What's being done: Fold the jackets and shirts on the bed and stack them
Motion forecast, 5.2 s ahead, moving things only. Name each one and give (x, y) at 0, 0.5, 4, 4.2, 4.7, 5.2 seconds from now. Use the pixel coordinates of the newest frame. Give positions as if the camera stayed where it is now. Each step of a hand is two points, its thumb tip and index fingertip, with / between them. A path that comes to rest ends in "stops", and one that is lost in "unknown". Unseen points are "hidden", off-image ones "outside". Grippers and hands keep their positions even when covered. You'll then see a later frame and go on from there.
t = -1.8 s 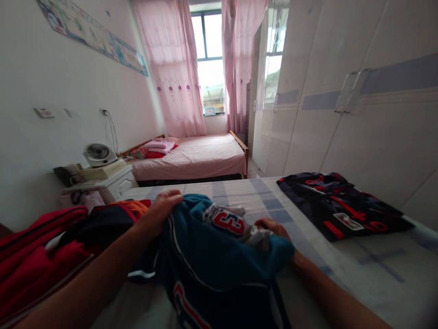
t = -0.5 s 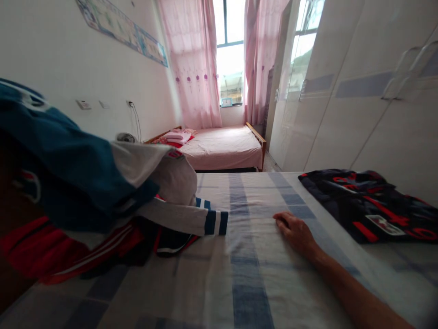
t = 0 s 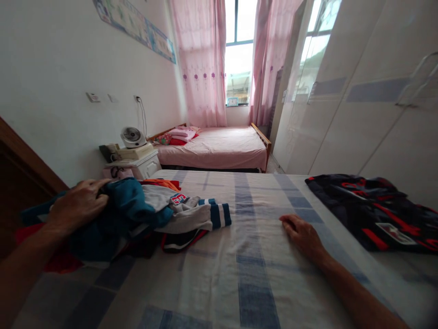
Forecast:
teal and white jacket: (141, 222) (87, 210) stops
black hooded jacket with red print: (376, 210) (376, 210) (235, 252) (228, 260) (217, 242) hidden
right hand: (285, 222)/(280, 221) (285, 222)/(279, 220) (326, 226)/(318, 222) (326, 226)/(319, 222) (326, 228)/(320, 223) (323, 226)/(318, 222)

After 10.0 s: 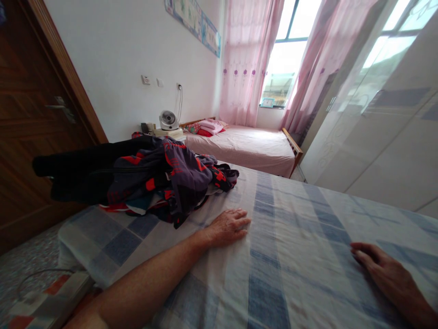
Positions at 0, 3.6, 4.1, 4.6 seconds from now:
black hooded jacket with red print: (154, 175) (167, 180) (162, 180) (158, 179)
left hand: (246, 233)/(251, 222) (89, 174)/(84, 161) unknown

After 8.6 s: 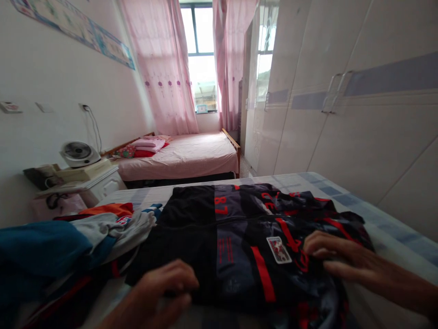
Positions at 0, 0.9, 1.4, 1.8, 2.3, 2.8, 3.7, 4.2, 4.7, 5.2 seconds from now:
black hooded jacket with red print: (246, 238) (242, 238) (242, 240) (234, 180) (242, 224) (242, 233) (242, 245) (243, 250) (243, 250) (248, 245)
right hand: (328, 260)/(315, 255) (294, 203)/(298, 205) (300, 197)/(301, 201) (304, 133)/(303, 134) (358, 227)/(351, 223) unknown

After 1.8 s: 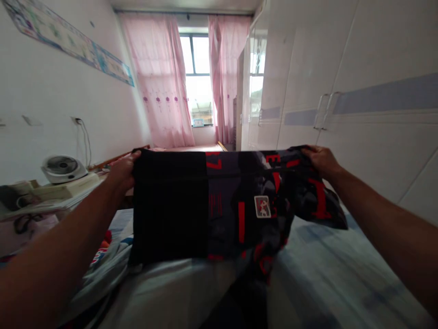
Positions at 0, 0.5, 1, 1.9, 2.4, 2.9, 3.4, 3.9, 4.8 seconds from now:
black hooded jacket with red print: (229, 201) (240, 257) (240, 271) (240, 288) (242, 293) (242, 293) (248, 282) (256, 273) (242, 291)
left hand: (145, 157)/(150, 159) (124, 296)/(127, 288) (129, 307)/(138, 304) outside/(118, 324) outside/(130, 307) outside/(157, 310) (227, 213)/(226, 213) (222, 202)/(219, 187) outside
right hand: (301, 151)/(300, 151) (376, 263)/(365, 255) unknown

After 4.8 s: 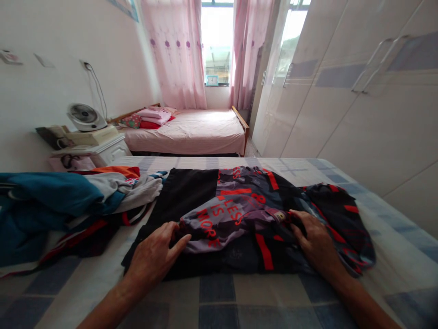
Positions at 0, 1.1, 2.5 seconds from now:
left hand: (188, 235)/(181, 234) (159, 218)/(161, 204) (182, 180)/(186, 172)
right hand: (294, 224)/(291, 213) (309, 234)/(306, 230) (272, 170)/(272, 167)

